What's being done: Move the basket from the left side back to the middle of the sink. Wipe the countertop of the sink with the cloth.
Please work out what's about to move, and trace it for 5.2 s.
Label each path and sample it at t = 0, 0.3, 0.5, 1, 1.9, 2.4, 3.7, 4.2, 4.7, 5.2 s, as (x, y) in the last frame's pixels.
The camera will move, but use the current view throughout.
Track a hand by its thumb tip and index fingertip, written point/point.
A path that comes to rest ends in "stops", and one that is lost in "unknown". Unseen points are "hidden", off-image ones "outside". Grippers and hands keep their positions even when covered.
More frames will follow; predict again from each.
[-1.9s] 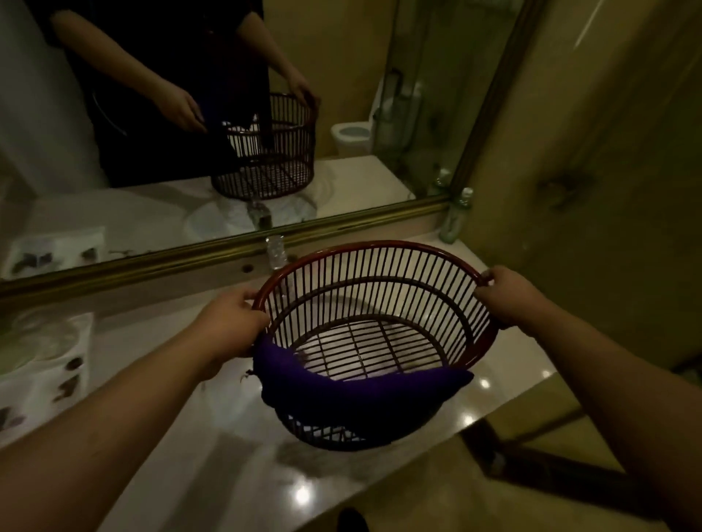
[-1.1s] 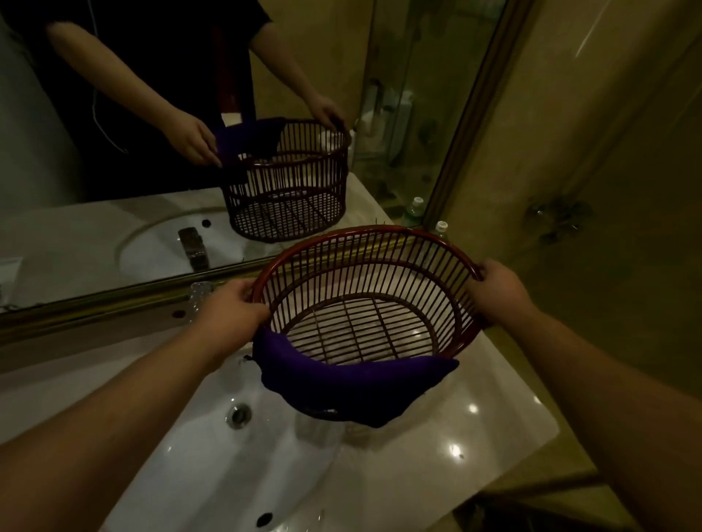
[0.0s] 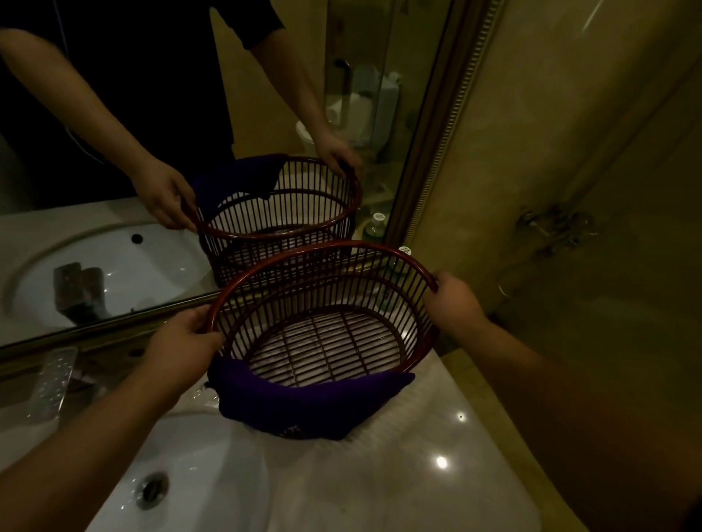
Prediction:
red slatted plastic basket: (324, 329) (321, 329) (320, 329) (331, 324) (336, 314) stops
purple cloth: (307, 406) (307, 405) (308, 407) (308, 407) (308, 415) (241, 453) outside outside outside outside
left hand: (216, 340)/(220, 308) (215, 341)/(218, 310) (216, 341)/(219, 312) (241, 366)/(223, 348) (219, 398)/(205, 396) (131, 414)/(136, 396) outside outside outside outside
right hand: (430, 292)/(427, 283) (430, 291)/(425, 286) (427, 291)/(421, 289) (423, 317)/(442, 305) (385, 401)/(395, 379) (343, 395)/(327, 384) outside outside outside outside

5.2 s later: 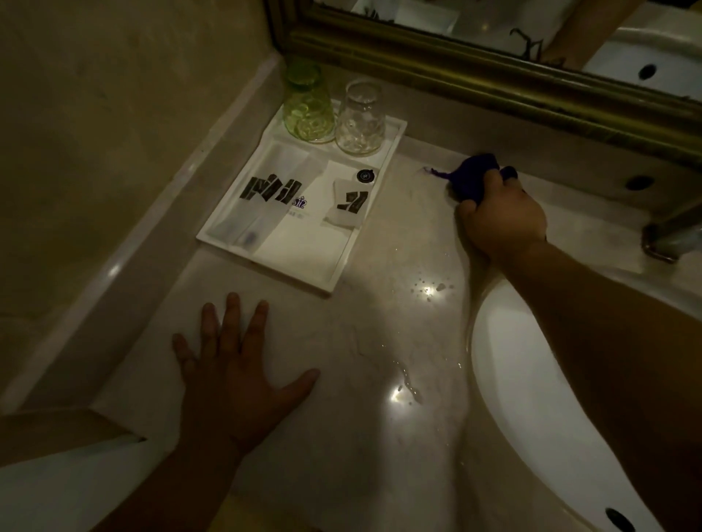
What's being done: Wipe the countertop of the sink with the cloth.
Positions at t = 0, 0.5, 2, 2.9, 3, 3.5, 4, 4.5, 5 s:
purple cloth: (477, 181) (442, 188) (376, 371) (428, 437) (435, 434) (484, 484) outside outside outside
left hand: (312, 370)/(261, 304) (312, 369)/(261, 305) (321, 399)/(285, 320) (345, 452)/(306, 370) (345, 455)/(306, 371) outside/(427, 434) outside/(466, 452) outside/(477, 459) outside
right hand: (472, 199)/(490, 181) (434, 205)/(448, 186) (356, 394)/(366, 356) (422, 457)/(434, 422) (430, 454)/(442, 418) (473, 506)/(491, 470) outside outside outside

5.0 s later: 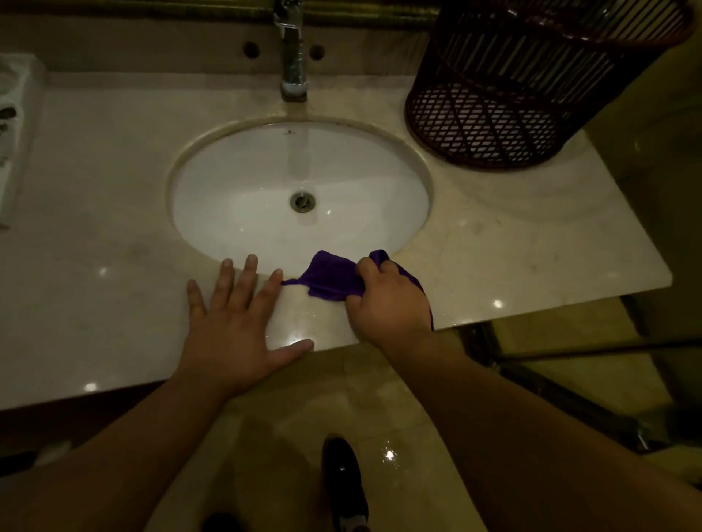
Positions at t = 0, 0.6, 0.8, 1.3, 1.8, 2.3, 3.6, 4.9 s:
purple cloth: (351, 276) (396, 263) (410, 253) (446, 216) (427, 239) (303, 286) (127, 303) (316, 287)
left hand: (308, 340)/(274, 268) (338, 325)/(309, 263) (338, 326)/(307, 264) (339, 326)/(306, 269) (341, 326)/(307, 263) (239, 340)/(212, 269) (128, 361)/(92, 287) (202, 353)/(176, 283)
right hand: (356, 291)/(363, 274) (403, 275)/(408, 254) (420, 263)/(425, 244) (455, 226)/(462, 215) (429, 253)/(437, 240) (294, 311)/(313, 288) (99, 334)/(115, 312) (328, 310)/(336, 288)

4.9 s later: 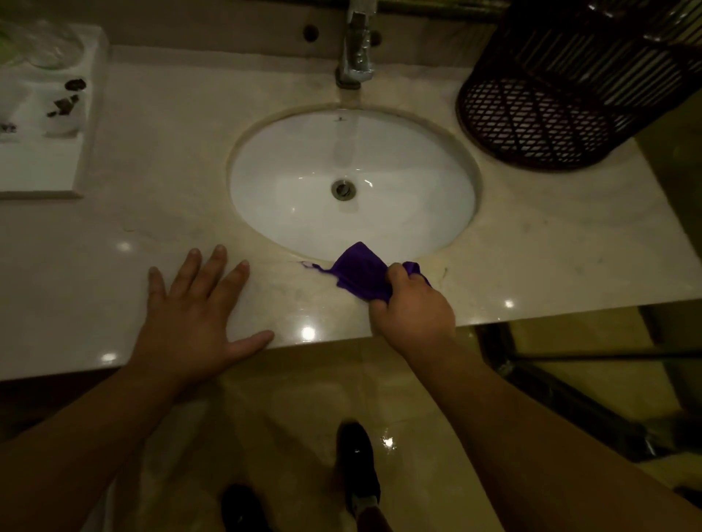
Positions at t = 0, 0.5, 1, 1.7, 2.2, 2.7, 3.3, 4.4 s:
purple cloth: (371, 274) (440, 268) (482, 262) (521, 254) (464, 267) (283, 277) (163, 262) (93, 213)
left hand: (268, 331)/(241, 262) (377, 318)/(359, 251) (416, 314)/(395, 253) (416, 314)/(393, 254) (380, 327)/(358, 264) (220, 335)/(189, 265) (182, 340)/(139, 269) (124, 304)/(78, 250)
right hand: (382, 297)/(389, 276) (449, 289)/(457, 274) (493, 282)/(500, 268) (531, 275)/(536, 266) (464, 292)/(471, 280) (283, 298)/(293, 273) (148, 287)/(154, 264) (86, 231)/(87, 203)

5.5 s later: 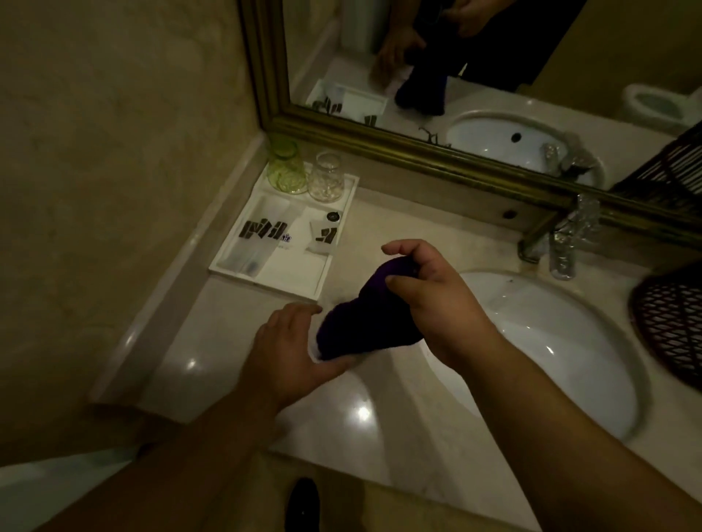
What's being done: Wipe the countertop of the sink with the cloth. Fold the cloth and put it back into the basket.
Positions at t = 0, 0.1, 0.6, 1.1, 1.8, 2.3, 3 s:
purple cloth: (371, 313) (382, 307) (441, 274) (507, 306) outside outside outside
left hand: (351, 359)/(319, 307) (360, 348)/(326, 286) (355, 262)/(361, 260) (430, 247)/(432, 248) outside outside outside
right hand: (390, 283)/(383, 252) (394, 271)/(390, 231) (533, 244)/(517, 212) (634, 325)/(629, 321) outside outside outside

